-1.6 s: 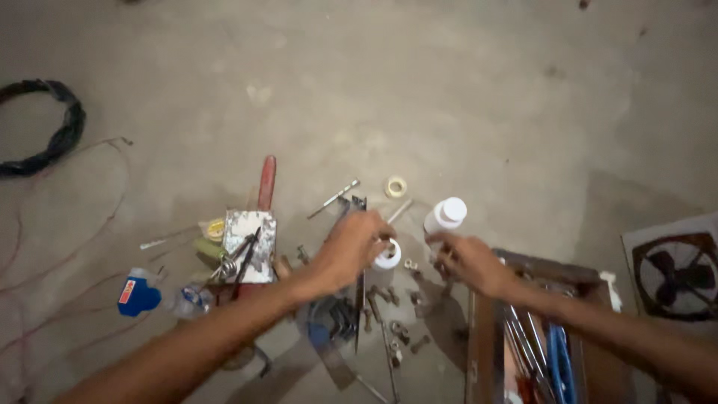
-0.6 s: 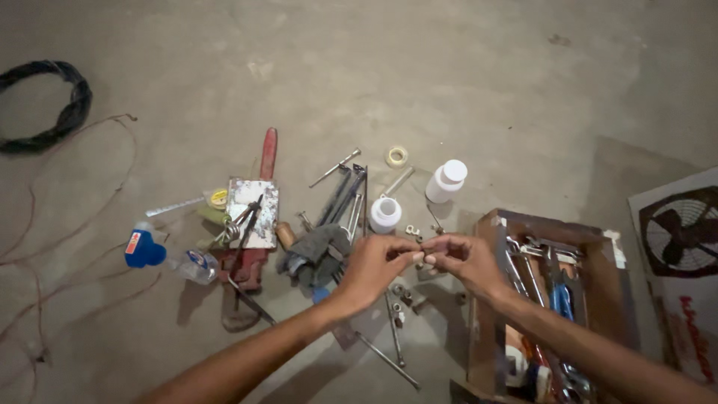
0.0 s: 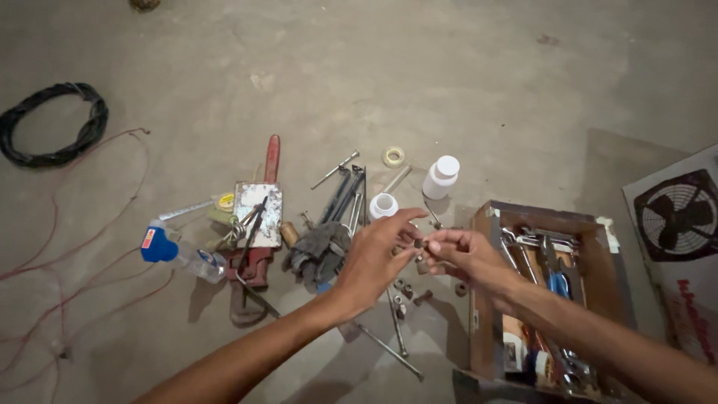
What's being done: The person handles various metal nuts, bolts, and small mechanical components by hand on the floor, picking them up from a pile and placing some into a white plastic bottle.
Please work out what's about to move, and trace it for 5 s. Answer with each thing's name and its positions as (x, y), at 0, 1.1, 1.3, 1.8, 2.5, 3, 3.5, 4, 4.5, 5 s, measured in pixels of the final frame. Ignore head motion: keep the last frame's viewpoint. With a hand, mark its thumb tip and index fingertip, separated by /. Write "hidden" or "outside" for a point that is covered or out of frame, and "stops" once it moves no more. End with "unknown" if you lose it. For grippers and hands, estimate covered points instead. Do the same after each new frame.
large rusty bolt: (423, 244) (425, 244) (426, 233) (448, 235) hidden hidden hidden hidden (446, 239) (446, 239)
small bolt with nut: hidden hidden hidden hidden hidden (425, 222) (420, 230) (410, 246) (409, 268) (408, 272)
left hand: (417, 253)/(424, 214) (420, 243)/(410, 247) (411, 229)/(404, 236) (365, 206)/(364, 197) (355, 223)/(357, 211) (339, 213)/(339, 214) (358, 198)/(352, 193) (392, 228)/(392, 223) (404, 277)/(402, 262) (397, 274)/(400, 267)
right hand: (433, 246)/(422, 246) (435, 250)/(430, 239) (436, 242)/(429, 224) (460, 228)/(452, 214) (433, 232)/(440, 226) (428, 226)/(428, 223) (426, 231)/(427, 228) (414, 251)/(412, 245) (419, 269)/(411, 271) (416, 280)/(412, 269)

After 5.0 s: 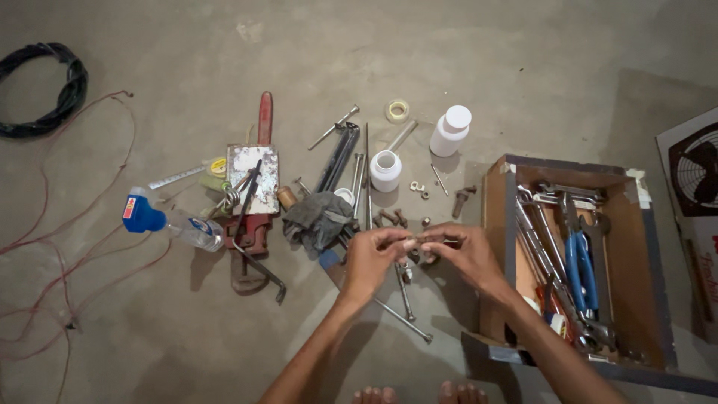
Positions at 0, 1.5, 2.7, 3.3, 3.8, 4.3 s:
rusty hex bolt: (388, 217) (388, 217) (416, 232) (420, 240) (414, 249) (383, 161)
small bolt with nut: (417, 240) (388, 163) hidden hidden hidden hidden
left hand: (406, 243)/(409, 235) (384, 166)/(389, 155) (419, 240)/(414, 225) (411, 241)/(414, 239) (404, 249)/(404, 250) (384, 169)/(381, 161)
right hand: (427, 248)/(422, 236) (494, 207)/(477, 197) (428, 241)/(422, 225) (430, 251)/(427, 233) (424, 260)/(423, 247) (445, 223)/(445, 202)

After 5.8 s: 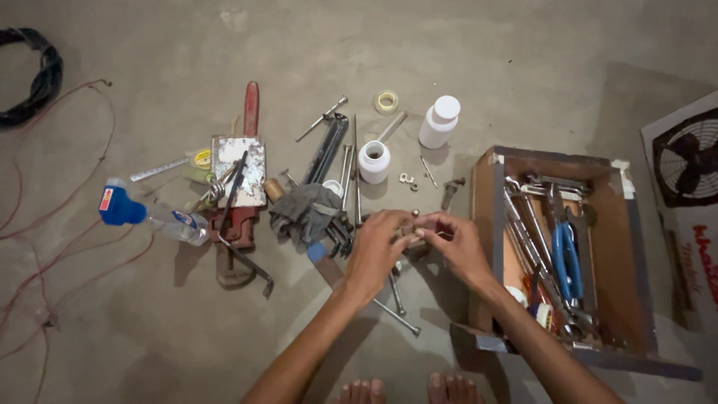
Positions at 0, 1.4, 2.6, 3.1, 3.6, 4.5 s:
dark rusty bolt: hidden hidden (402, 243) (369, 158) hidden hidden
left hand: (410, 238)/(408, 219) (362, 234)/(372, 219) (399, 251)/(394, 238) (365, 166)/(360, 155) (370, 220)/(369, 214) (369, 209)/(386, 216)
right hand: (421, 233)/(415, 226) (438, 215)/(428, 205) (414, 246)/(407, 238) (424, 231)/(416, 223) (451, 221)/(452, 194) (444, 227)/(436, 212)

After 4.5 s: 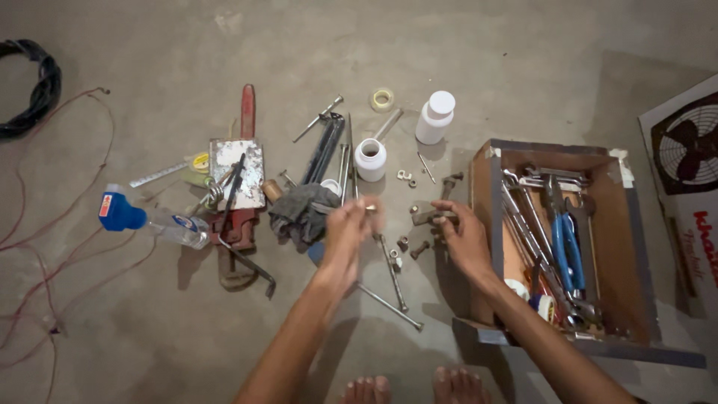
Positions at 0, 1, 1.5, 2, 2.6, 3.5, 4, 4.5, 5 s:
thick steel nut: (371, 208) (413, 155) (418, 169) (423, 183) (420, 217) (426, 214) (400, 219) (368, 144) hidden
left hand: (368, 202)/(385, 210) (369, 182)/(375, 161) (397, 231)/(404, 212) (383, 256)/(392, 244) (403, 275)/(397, 263) (367, 159)/(363, 143) (396, 239)/(398, 210) (371, 154)/(366, 140) (384, 240)/(387, 226)
right hand: (443, 220)/(434, 205) (443, 216)/(436, 202) (423, 172)/(408, 161) (426, 184)/(421, 182) (428, 210)/(417, 213) (435, 207)/(422, 208) (419, 211)/(401, 211) (426, 209)/(413, 202) (421, 234)/(417, 221)

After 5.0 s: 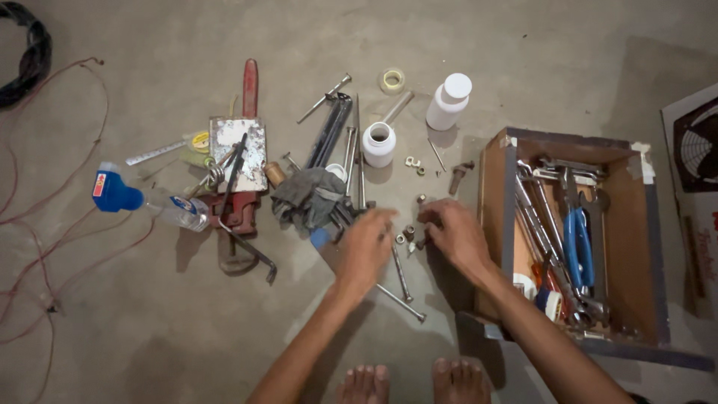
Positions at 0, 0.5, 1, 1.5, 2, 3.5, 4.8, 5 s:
dark hex nut: (409, 232) (397, 200) (385, 167) (372, 135) hidden hidden hidden hidden
left hand: (391, 231)/(394, 216) (407, 240)/(409, 223) (394, 222)/(403, 209) (368, 135)/(381, 119) (346, 172)/(354, 155) (378, 234)/(388, 228) (369, 232)/(381, 226) (369, 233)/(381, 227)
right hand: (429, 225)/(425, 212) (435, 219)/(430, 210) (427, 222)/(425, 216) (433, 222)/(427, 215) (434, 217)/(428, 213) (446, 170)/(424, 147) (449, 215)/(439, 195) (450, 212)/(442, 195)

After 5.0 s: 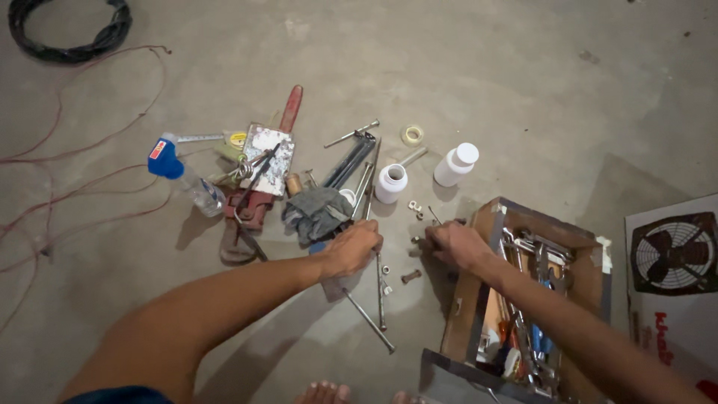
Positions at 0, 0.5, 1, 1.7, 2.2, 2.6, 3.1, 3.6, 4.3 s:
large rusty bolt: (449, 236) (449, 236) (449, 236) (449, 236) (440, 228) (433, 222) (424, 214) (403, 262) (403, 262)
flat metal strip: (426, 245) (401, 163) hidden hidden hidden hidden hidden (443, 250) (443, 250)
small dark screw: (459, 224) (459, 224) (459, 224) hidden hidden hidden hidden hidden (415, 181)
right hand: (437, 254)/(434, 238) (412, 155)/(411, 146) (421, 182)/(415, 178) (435, 225)/(431, 224) (466, 213)/(459, 208) (445, 222)/(452, 216) (433, 218)/(425, 201) (467, 217)/(468, 213) (417, 188)/(415, 188)

